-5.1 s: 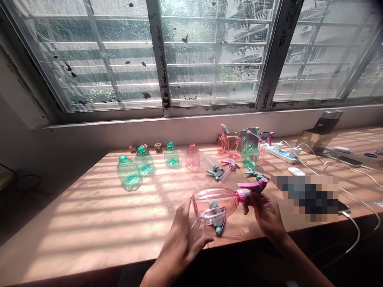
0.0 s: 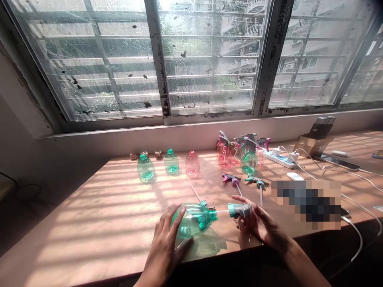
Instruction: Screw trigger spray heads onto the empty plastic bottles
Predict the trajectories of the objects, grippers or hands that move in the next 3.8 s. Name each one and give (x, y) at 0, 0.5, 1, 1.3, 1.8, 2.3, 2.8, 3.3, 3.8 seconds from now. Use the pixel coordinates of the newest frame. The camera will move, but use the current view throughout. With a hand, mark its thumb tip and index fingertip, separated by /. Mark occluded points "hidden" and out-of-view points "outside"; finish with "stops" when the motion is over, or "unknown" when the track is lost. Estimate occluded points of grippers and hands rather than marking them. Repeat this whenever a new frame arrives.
green plastic bottle: (191, 221) (199, 218) (198, 223) (199, 222) (201, 218) (206, 225) (205, 222) (205, 223) (202, 223)
teal and grey trigger spray head: (241, 211) (230, 211) (230, 208) (232, 208) (239, 218) (245, 214) stops
left hand: (186, 233)/(186, 208) (192, 228)/(183, 201) (196, 232)/(182, 204) (198, 235)/(184, 204) (195, 231)/(187, 211) (199, 244)/(181, 203) (195, 238)/(183, 203) (198, 243)/(185, 203) (197, 237)/(183, 202)
right hand: (250, 202)/(233, 198) (230, 212)/(225, 209) (226, 210)/(226, 201) (227, 216)/(226, 192) (226, 228)/(222, 219) (228, 219)/(227, 217) (229, 221)/(225, 215) (230, 223)/(227, 220) (229, 225)/(226, 218)

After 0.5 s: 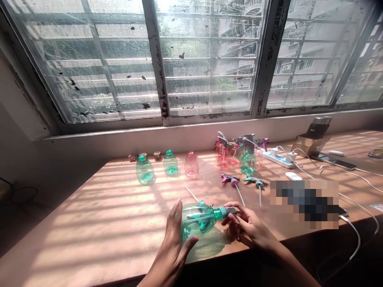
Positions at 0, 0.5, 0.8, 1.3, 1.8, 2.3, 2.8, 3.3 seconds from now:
green plastic bottle: (197, 220) (197, 225) (198, 224) (200, 220) (205, 226) (204, 224) (204, 225) (201, 224)
teal and grey trigger spray head: (229, 212) (229, 209) (231, 209) (238, 219) (244, 215) stops
left hand: (191, 231)/(182, 203) (195, 234)/(181, 206) (197, 238)/(182, 206) (194, 233)/(185, 213) (198, 247)/(180, 205) (194, 241)/(182, 205) (197, 245)/(183, 205) (196, 239)/(182, 204)
right hand: (229, 214)/(224, 210) (225, 211)/(225, 203) (226, 217)/(224, 194) (225, 229)/(221, 220) (227, 221)/(226, 219) (228, 223)/(224, 217) (229, 225)/(226, 222) (228, 226)/(225, 220)

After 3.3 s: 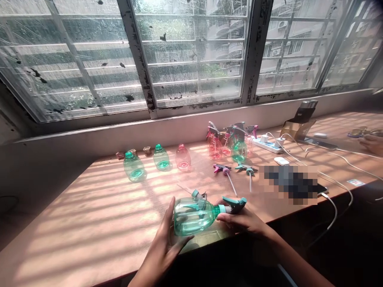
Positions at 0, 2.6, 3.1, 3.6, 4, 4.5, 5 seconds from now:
green plastic bottle: (193, 216) hidden hidden (194, 225) (189, 218) stops

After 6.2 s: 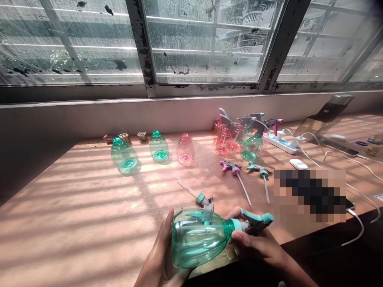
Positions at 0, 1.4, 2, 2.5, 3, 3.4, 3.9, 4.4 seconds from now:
left hand: (189, 257)/(173, 208) (187, 254)/(174, 213) (192, 265)/(170, 211) (193, 266)/(171, 210) (193, 264)/(172, 209) (187, 252)/(175, 212) (188, 254)/(172, 209) (190, 259)/(168, 209)

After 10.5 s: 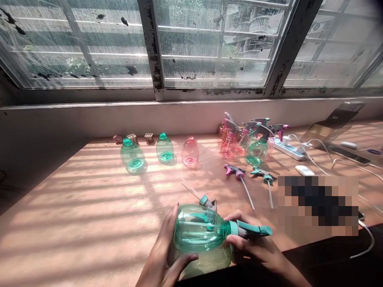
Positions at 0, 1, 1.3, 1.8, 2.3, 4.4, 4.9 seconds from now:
green plastic bottle: (199, 228) (205, 233) (203, 233) (197, 244) (194, 243) (242, 153) (242, 153)
teal and grey trigger spray head: (251, 230) (253, 220) (255, 221) (254, 233) (237, 216) (247, 131) (247, 131)
green plastic bottle: (165, 149) (165, 149) (165, 149) (165, 149) (165, 149) (166, 150) (150, 189)
teal and grey trigger spray head: (263, 175) (263, 175) (263, 175) (263, 175) (263, 175) (263, 175) (267, 182)
left hand: (189, 248)/(178, 209) (192, 254)/(183, 215) (197, 268)/(180, 210) (197, 279)/(174, 210) (196, 269)/(176, 217) (171, 145)/(170, 135) (158, 185)/(142, 158)
right hand: (230, 240)/(227, 230) (236, 231)/(236, 234) (238, 228)/(237, 236) (238, 243)/(234, 242) (234, 219)/(226, 226) (264, 151)/(267, 151) (264, 188)/(266, 183)

